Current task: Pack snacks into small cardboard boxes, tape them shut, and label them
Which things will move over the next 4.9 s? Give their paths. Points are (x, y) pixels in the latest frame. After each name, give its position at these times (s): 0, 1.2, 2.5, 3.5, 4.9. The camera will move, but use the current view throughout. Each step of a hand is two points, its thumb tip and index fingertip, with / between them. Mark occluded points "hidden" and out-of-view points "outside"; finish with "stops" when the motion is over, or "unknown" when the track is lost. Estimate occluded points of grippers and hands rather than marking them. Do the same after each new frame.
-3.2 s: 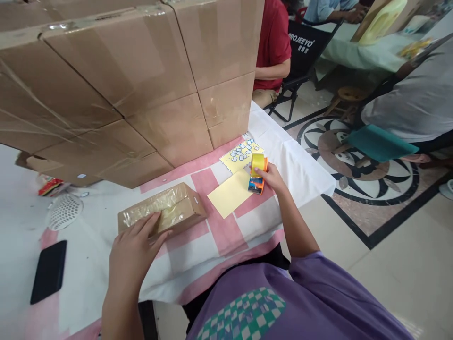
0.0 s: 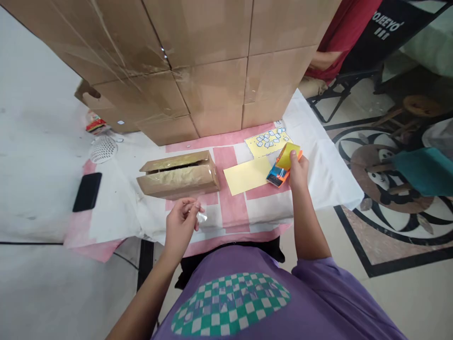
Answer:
strip of clear tape: (201, 216) (178, 169) hidden hidden (174, 152)
left hand: (201, 202)/(196, 203) (165, 191)/(165, 184) (194, 197)/(200, 204) (182, 186)/(182, 170) (185, 187)/(180, 168)
right hand: (291, 149)/(284, 154) (183, 165)/(183, 170) (193, 178)/(198, 183) (209, 162)/(205, 169) (185, 155)/(174, 152)

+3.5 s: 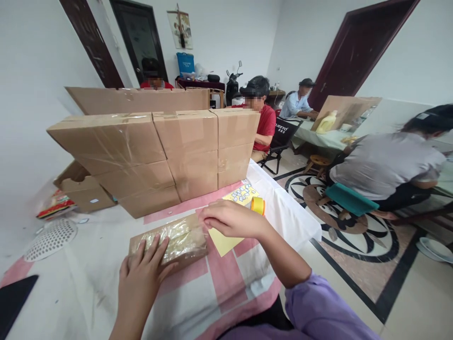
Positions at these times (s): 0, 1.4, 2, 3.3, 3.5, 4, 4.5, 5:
left hand: (167, 259)/(168, 239) (171, 259)/(166, 238) (171, 259)/(164, 237) (174, 261)/(172, 242) (171, 261)/(173, 244) (172, 263)/(184, 246) (179, 261)/(185, 246) (179, 259)/(185, 247)
right hand: (206, 222)/(203, 229) (179, 221)/(170, 220) (179, 227)/(167, 230) (173, 232)/(166, 229) (174, 232)/(166, 227) (171, 228)/(166, 225) (173, 226)/(166, 226) (169, 226)/(169, 220)

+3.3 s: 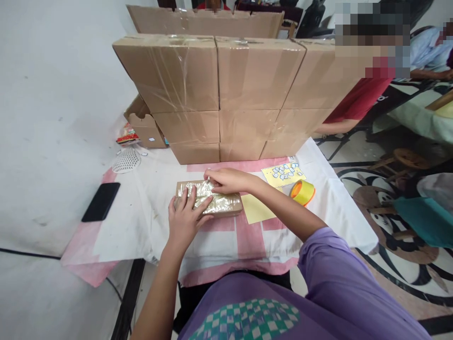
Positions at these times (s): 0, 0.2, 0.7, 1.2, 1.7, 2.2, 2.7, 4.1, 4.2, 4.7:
small cardboard box: (209, 198) (209, 199) (210, 199) (211, 198) (210, 196) (209, 196) (201, 195) (193, 198) (194, 199) (197, 196)
small blue and white label: hidden hidden hidden hidden hidden hidden hidden (293, 160) (293, 160) (302, 165)
left hand: (209, 213)/(210, 197) (208, 213)/(212, 200) (209, 215)/(221, 206) (215, 215)/(222, 206) (215, 214)/(222, 206) (215, 214)/(223, 204) (224, 209)/(224, 194) (219, 207)/(216, 194) stops
right hand: (214, 190)/(208, 184) (214, 190)/(208, 182) (213, 185)/(208, 181) (214, 183)/(207, 181) (212, 183)/(212, 177) (212, 181)/(214, 169) (225, 169)/(228, 170) (294, 171)/(287, 168) (295, 172)/(288, 169) (306, 165)/(303, 164)

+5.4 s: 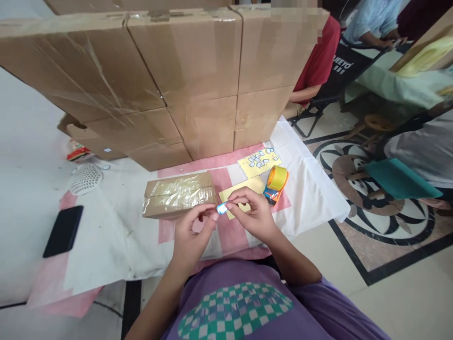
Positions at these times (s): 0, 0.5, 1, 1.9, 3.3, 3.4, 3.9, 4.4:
small blue and white label: (222, 209) (213, 213) (220, 214) hidden (231, 208) (225, 197) (217, 191) (216, 192)
left hand: (217, 214)/(217, 210) (213, 216)/(214, 222) (214, 216)/(216, 221) (265, 158)/(260, 159) (173, 167)/(168, 166) (157, 179)/(153, 178) (153, 187)/(148, 183) (152, 187)/(147, 184)
right hand: (225, 206)/(228, 202) (217, 222)/(214, 215) (228, 210)/(225, 214) (237, 221)/(232, 222) (230, 209)/(229, 205) (227, 197)/(227, 193) (219, 189)/(224, 186) (218, 189)/(222, 188)

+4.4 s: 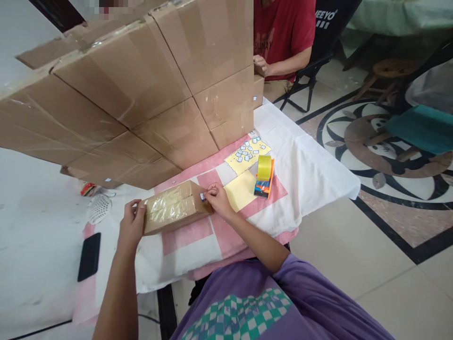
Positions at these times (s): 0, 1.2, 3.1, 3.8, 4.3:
small cardboard box: (176, 207) (176, 206) (282, 100) (252, 100) (252, 100)
left hand: (143, 205)/(141, 202) (144, 206)/(141, 203) (179, 227)/(179, 228) (91, 160)/(83, 157) unknown
right hand: (204, 194)/(209, 191) (204, 203)/(197, 198) (273, 125)/(304, 102) unknown

